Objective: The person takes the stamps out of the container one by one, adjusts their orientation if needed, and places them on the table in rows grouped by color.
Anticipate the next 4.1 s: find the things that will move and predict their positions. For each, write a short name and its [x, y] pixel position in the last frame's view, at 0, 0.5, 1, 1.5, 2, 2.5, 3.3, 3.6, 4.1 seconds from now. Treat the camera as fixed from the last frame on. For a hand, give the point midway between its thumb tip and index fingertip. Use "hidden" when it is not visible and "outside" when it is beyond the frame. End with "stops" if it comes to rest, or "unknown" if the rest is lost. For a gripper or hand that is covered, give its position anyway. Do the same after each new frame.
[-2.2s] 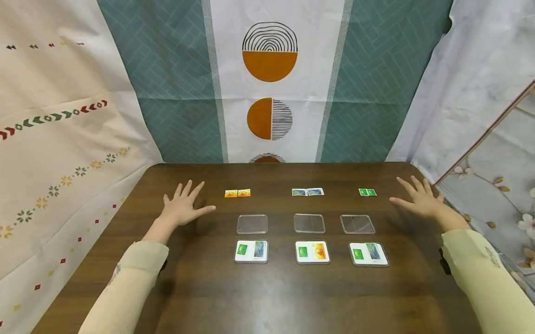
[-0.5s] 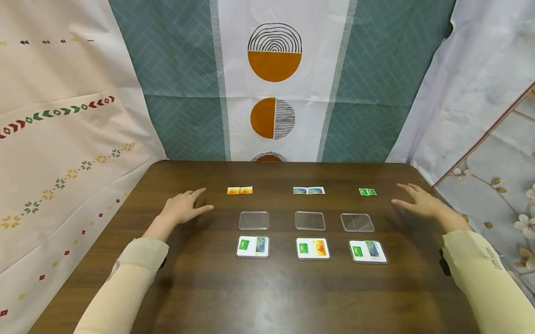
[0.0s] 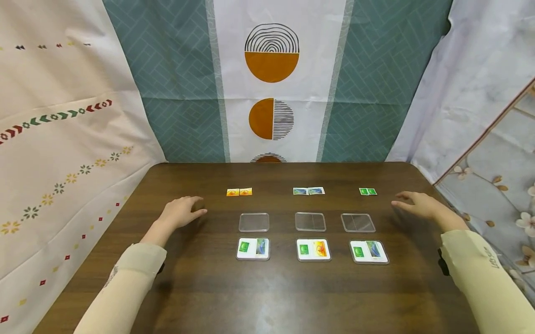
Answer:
left hand: [201, 205] [209, 209] [213, 216] [219, 226] [229, 237] [233, 243] [236, 248] stops
right hand: [393, 199] [391, 202] [389, 205] [382, 209] [370, 208] [351, 209] [308, 218] [292, 225] [272, 239]

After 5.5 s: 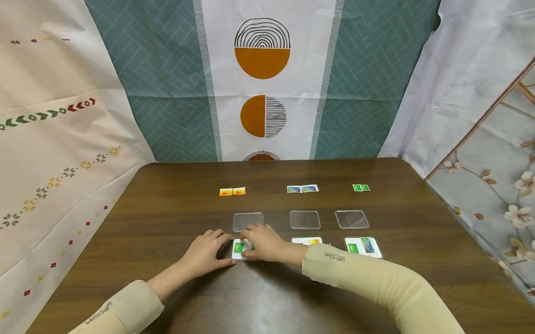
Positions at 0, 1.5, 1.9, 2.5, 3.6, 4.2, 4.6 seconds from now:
small green stamp: [239, 248] [239, 247] [238, 247] [238, 247] [243, 244] [251, 239] [259, 234]
right hand: [238, 249] [238, 250] [238, 249] [237, 248] [242, 245] [251, 240] [260, 235]

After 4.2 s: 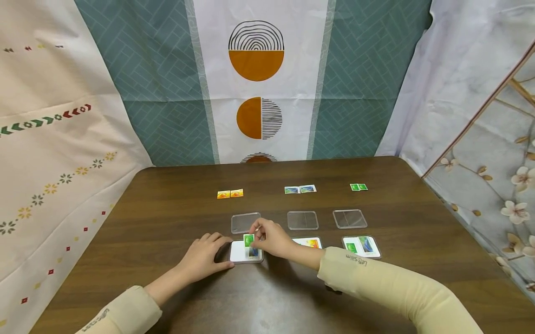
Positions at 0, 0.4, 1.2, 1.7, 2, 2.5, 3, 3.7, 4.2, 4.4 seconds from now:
small green stamp: [248, 240] [257, 236] [288, 211] [310, 196] [319, 191] [337, 186] [347, 182] stops
right hand: [248, 242] [257, 237] [288, 213] [311, 197] [320, 191] [337, 186] [347, 182] stops

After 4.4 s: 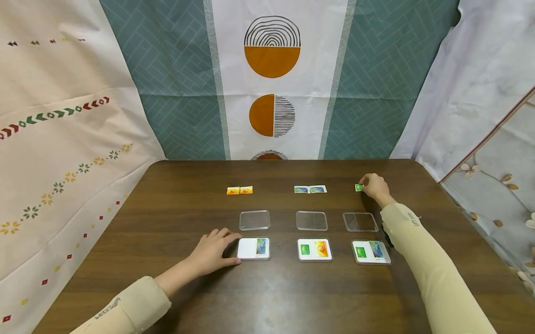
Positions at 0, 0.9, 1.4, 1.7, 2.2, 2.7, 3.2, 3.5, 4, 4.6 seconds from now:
right hand: [360, 187] [361, 187] [362, 187] [361, 187] [358, 190] [357, 192] [352, 193] [345, 194] [323, 203] [299, 219]

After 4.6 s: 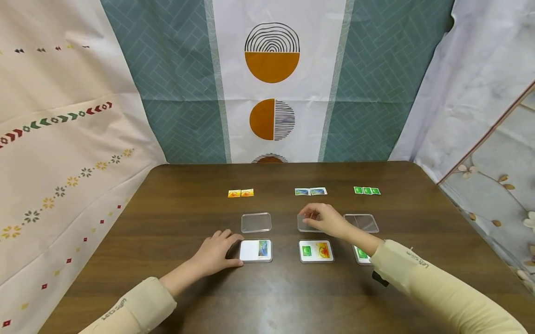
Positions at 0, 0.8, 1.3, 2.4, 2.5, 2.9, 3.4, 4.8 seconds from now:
right hand: [300, 220] [273, 241] [264, 243] [260, 250] [260, 250] [261, 251] [261, 249] [267, 238]

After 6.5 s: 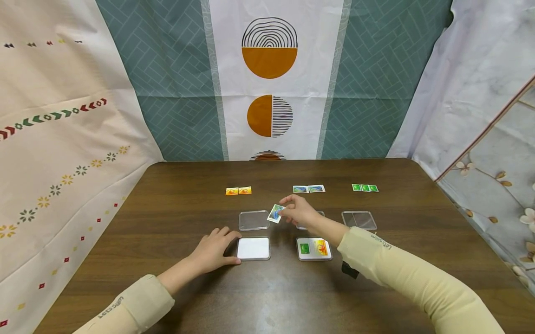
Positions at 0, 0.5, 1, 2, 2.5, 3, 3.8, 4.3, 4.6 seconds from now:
blue landscape stamp: [277, 213] [286, 207] [289, 203] [299, 182] [288, 181] [286, 185] [285, 188] stops
right hand: [277, 210] [284, 205] [288, 199] [298, 182] [286, 178] [283, 183] [282, 186] stops

